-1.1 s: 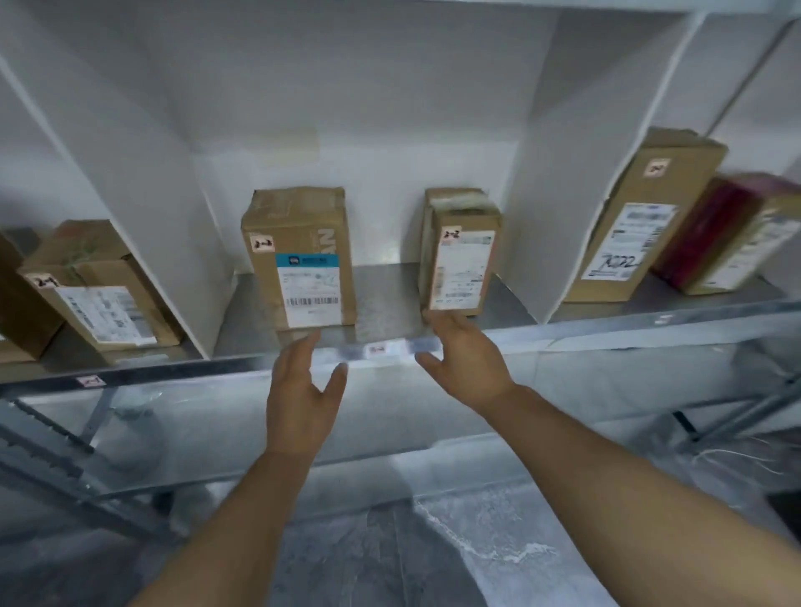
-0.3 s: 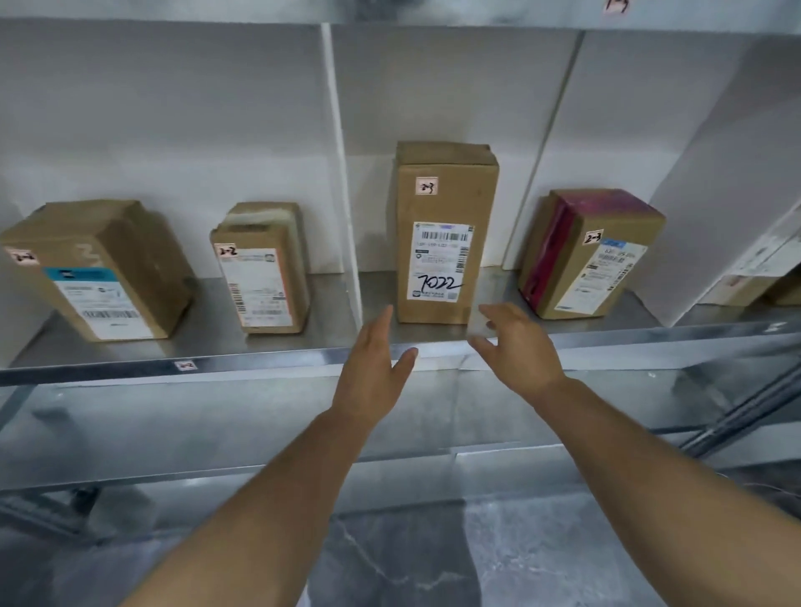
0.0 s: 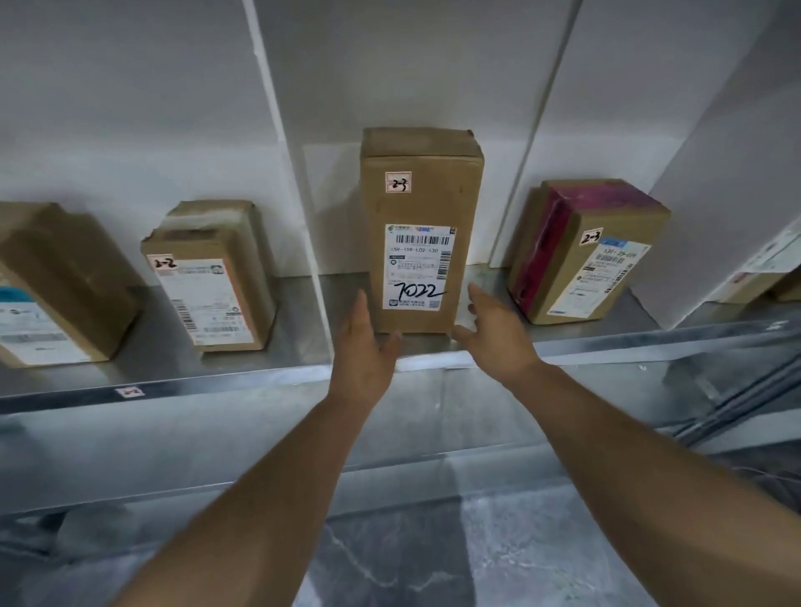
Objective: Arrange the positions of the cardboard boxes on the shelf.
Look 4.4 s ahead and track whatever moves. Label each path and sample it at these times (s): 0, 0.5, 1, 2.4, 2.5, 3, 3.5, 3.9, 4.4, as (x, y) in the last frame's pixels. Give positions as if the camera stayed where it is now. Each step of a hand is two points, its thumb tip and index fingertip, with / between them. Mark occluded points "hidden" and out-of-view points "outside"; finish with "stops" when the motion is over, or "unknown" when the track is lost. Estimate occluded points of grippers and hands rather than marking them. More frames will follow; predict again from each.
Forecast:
tall cardboard box marked 7022: (419, 234) (407, 230) (396, 232) (343, 244) stops
left hand: (397, 330)/(362, 285) (382, 335)/(372, 298) (380, 339)/(365, 297) (552, 308)/(531, 277) (554, 309)/(534, 279) (553, 317)/(536, 282) (578, 337)/(548, 304) (704, 352)/(680, 324) (760, 309)/(731, 268)
right hand: (447, 326)/(466, 283) (439, 321)/(432, 294) (437, 325)/(436, 297) (591, 306)/(590, 272) (592, 307)/(591, 274) (597, 314)/(598, 282) (642, 341)/(654, 291) (708, 355)/(707, 325) (789, 310)/(797, 261)

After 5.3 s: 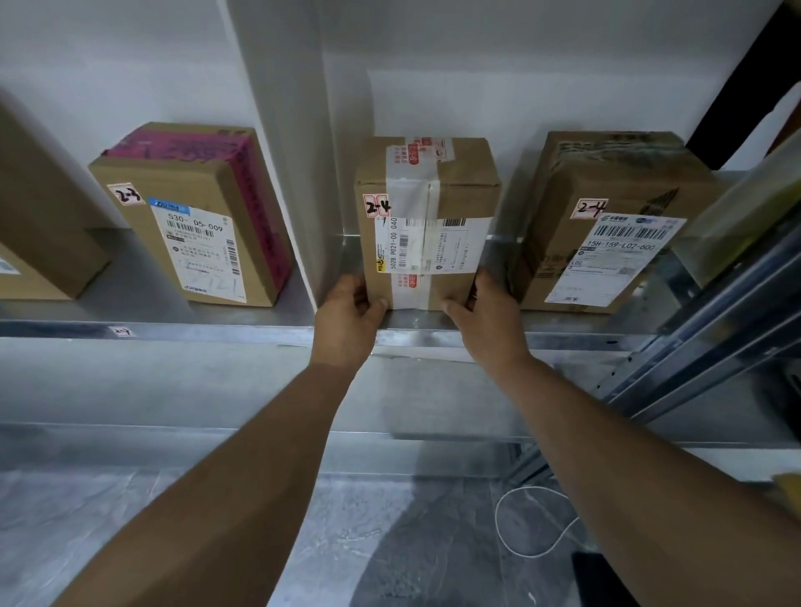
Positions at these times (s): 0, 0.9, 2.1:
left hand: (381, 300)/(374, 282) (530, 330)/(504, 275) (540, 302)/(517, 246)
right hand: (446, 298)/(462, 266) (600, 326)/(643, 275) (596, 308)/(610, 270)

